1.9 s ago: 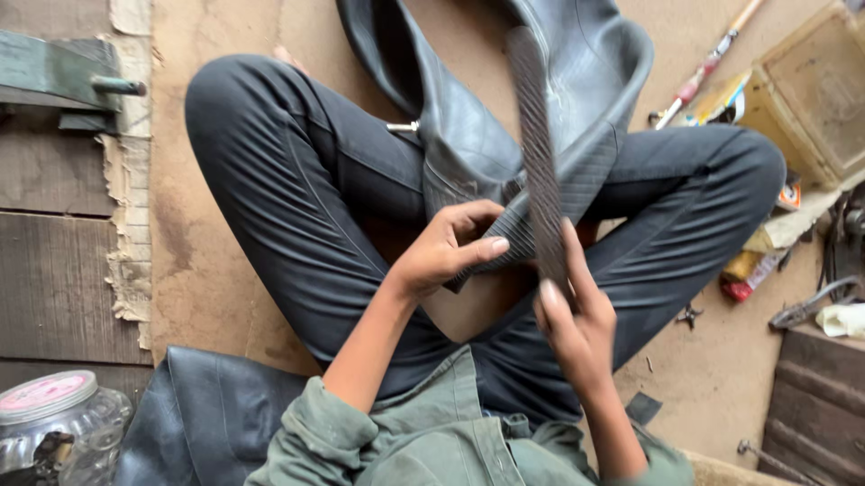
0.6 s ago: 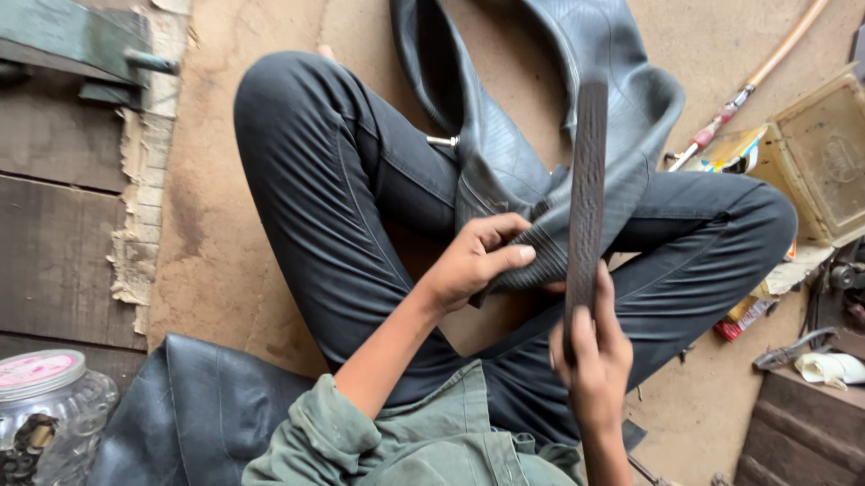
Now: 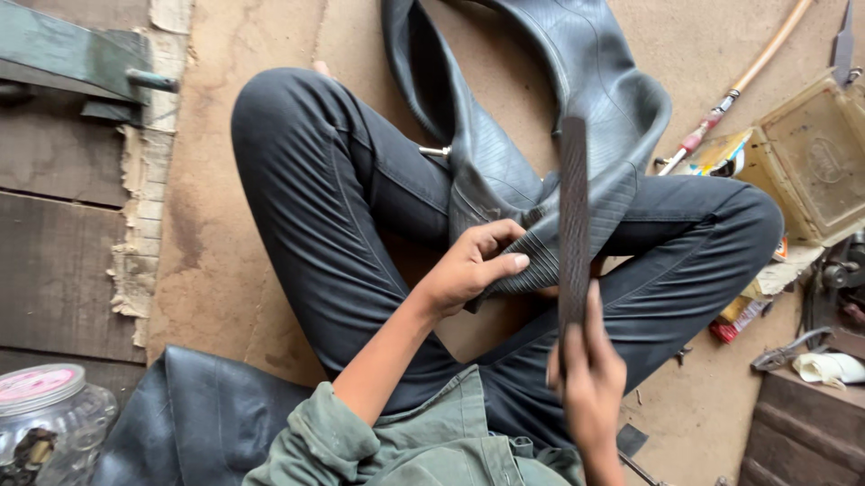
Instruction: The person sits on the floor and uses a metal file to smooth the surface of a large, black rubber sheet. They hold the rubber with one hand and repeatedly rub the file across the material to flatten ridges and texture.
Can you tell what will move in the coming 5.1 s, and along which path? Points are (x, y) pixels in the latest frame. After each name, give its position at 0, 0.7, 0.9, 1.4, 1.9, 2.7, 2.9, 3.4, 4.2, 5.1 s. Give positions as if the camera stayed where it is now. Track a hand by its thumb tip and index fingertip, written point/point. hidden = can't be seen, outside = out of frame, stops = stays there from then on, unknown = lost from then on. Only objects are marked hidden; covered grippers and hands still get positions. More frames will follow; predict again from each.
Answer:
flat metal file: (573, 236) (548, 306) (521, 223) (539, 277) (551, 305) (556, 240) (563, 210) (539, 187) (561, 254) (541, 219)
right hand: (573, 332)/(592, 286) (567, 379)/(572, 333) (535, 319)/(547, 271) (555, 361)/(565, 316) (554, 390)/(574, 345) (551, 325)/(577, 280) (558, 313)/(583, 265) (542, 300)/(560, 252) (563, 359)/(583, 312) (546, 314)/(567, 263)

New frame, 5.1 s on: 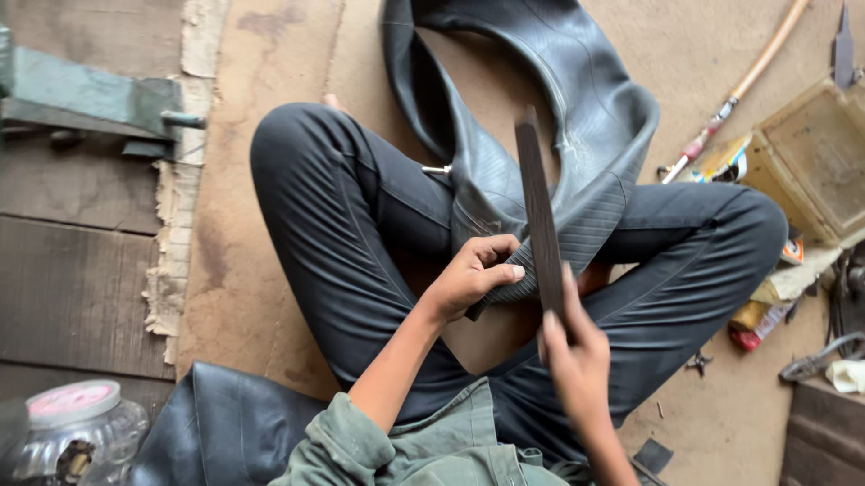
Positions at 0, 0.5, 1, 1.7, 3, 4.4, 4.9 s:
flat metal file: (541, 227) (550, 280) (563, 338) (541, 276) (543, 177) (567, 296) (563, 254)
right hand: (549, 320)/(568, 269) (557, 359)/(576, 315) (577, 405)/(583, 363) (559, 361)/(568, 316) (557, 280)/(571, 235) (578, 392)/(592, 346) (572, 354)/(584, 309)

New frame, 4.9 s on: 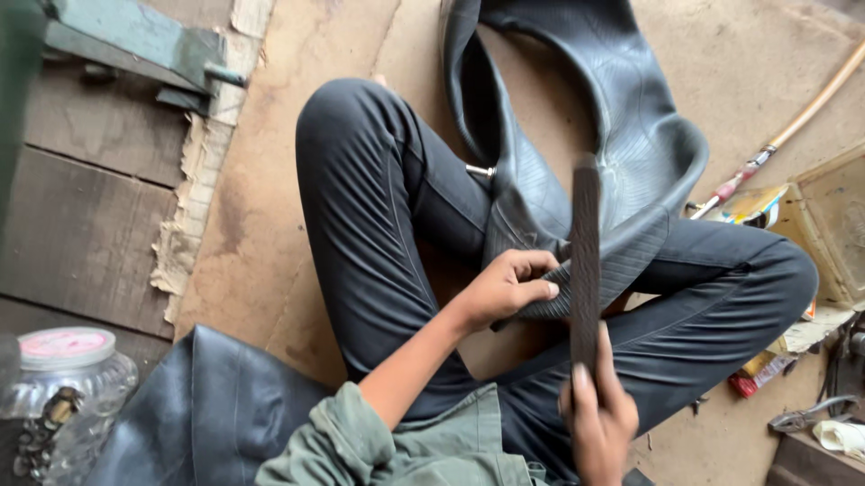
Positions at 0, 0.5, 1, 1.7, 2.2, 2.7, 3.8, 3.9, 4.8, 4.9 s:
flat metal file: (584, 277) (580, 214) (578, 215) (594, 237) (596, 209) (577, 255) (599, 345) (588, 302) (615, 262) (594, 312)
left hand: (556, 287)/(562, 283) (555, 290)/(570, 285) (555, 287)/(568, 287) (563, 289)/(580, 283) (564, 280)/(576, 279) (559, 271)/(571, 273) (563, 267)/(569, 273) (563, 268)/(570, 274) (563, 280)/(577, 272) (559, 278)/(573, 267)
right hand: (581, 376)/(598, 333) (574, 323)/(595, 278) (582, 320)/(600, 277) (595, 345)/(611, 302) (598, 323)/(608, 285) (587, 342)/(597, 307) (606, 427)/(622, 394) (593, 390)/(608, 356) (613, 361)/(622, 322) (596, 398)/(610, 360)

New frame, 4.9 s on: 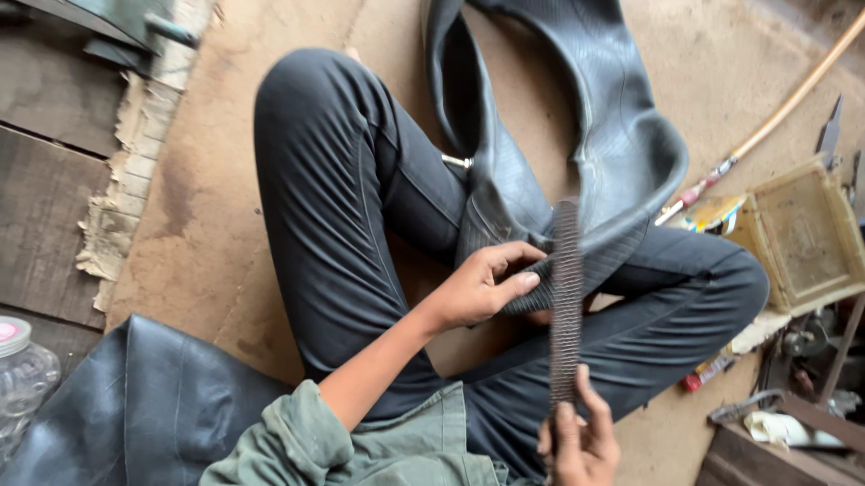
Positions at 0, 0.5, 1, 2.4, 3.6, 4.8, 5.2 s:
black rubber inner tube: (612, 173) (636, 175) (641, 169) (625, 169) (624, 170) (625, 174) (620, 169)
flat metal file: (565, 313) (595, 272) (605, 215) (553, 310) (562, 265) (560, 266) (557, 293)
right hand: (559, 400)/(576, 363) (576, 367)/(594, 329) (572, 315)/(594, 283) (553, 400)/(569, 361) (538, 357)/(563, 325) (536, 363)/(568, 329) (540, 379)/(572, 341)

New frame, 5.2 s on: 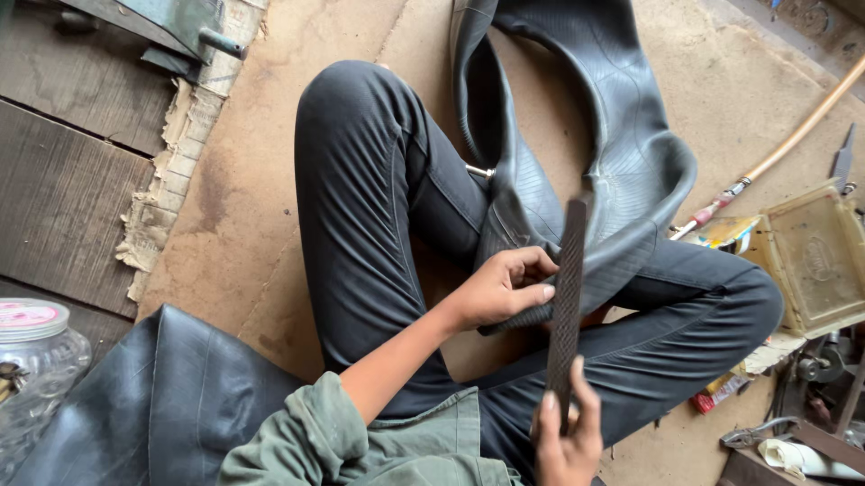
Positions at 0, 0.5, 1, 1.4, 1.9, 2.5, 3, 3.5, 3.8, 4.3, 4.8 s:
black rubber inner tube: (626, 186) (637, 186) (643, 199) (636, 189) (630, 183) (630, 189) (634, 193) (634, 189) (632, 192) (648, 203) (658, 204)
flat metal file: (566, 305) (593, 294) (598, 254) (571, 268) (575, 301) (588, 303) (591, 255) (589, 218) (573, 311) (567, 298) (607, 264)
left hand: (552, 296)/(560, 285) (554, 293)/(562, 282) (557, 298)/(566, 285) (556, 295)/(566, 287) (557, 298)/(559, 286) (561, 304)/(562, 293) (562, 303)/(564, 287) (554, 306)/(553, 293) (552, 308)/(546, 295) (557, 311)/(552, 298) (557, 294)/(565, 282)
right hand: (550, 389)/(582, 353) (562, 384)/(597, 352) (572, 347)/(602, 311) (551, 359)/(579, 325) (562, 384)/(585, 349) (578, 393)/(600, 357) (577, 347)/(599, 312) (583, 313)/(600, 278) (562, 394)/(582, 356) (563, 395)/(583, 353) (591, 358)/(612, 317)

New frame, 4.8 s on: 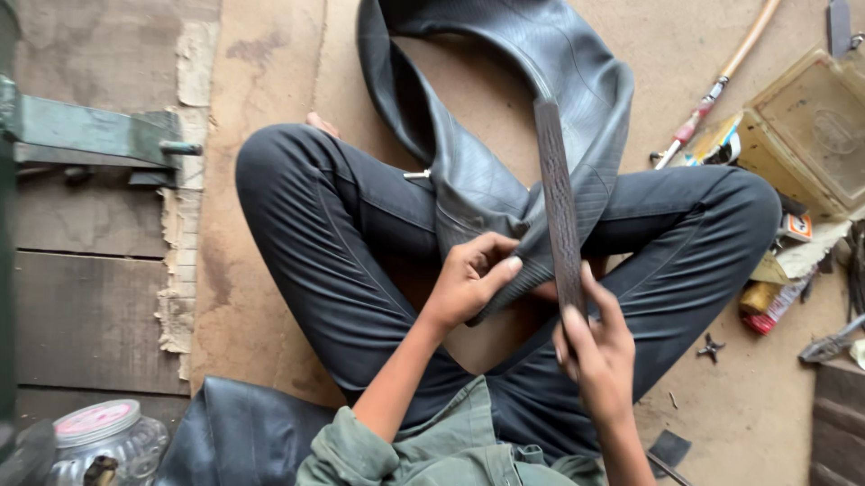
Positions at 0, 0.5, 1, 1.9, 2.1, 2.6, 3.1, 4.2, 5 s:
black rubber inner tube: (587, 140) (578, 145) (562, 132) (550, 130) (555, 127) (551, 130) (556, 126) (563, 128) (571, 127)
flat metal file: (560, 216) (532, 251) (545, 250) (525, 168) (546, 217) (538, 201) (537, 165) (553, 162) (563, 251)
left hand: (520, 262)/(526, 247) (507, 223)/(515, 215) (503, 211)/(510, 208) (503, 207)/(504, 207) (499, 205)/(503, 205) (501, 203)/(505, 205) (506, 209)/(506, 211) (520, 231)/(510, 221) (509, 216)/(497, 206)
right hand: (571, 314)/(584, 267) (552, 340)/(562, 300) (564, 349)/(575, 305) (537, 265)/(551, 219) (553, 326)/(573, 275) (547, 304)/(561, 258) (547, 259)/(559, 221) (564, 255)/(576, 215) (574, 343)/(586, 303)

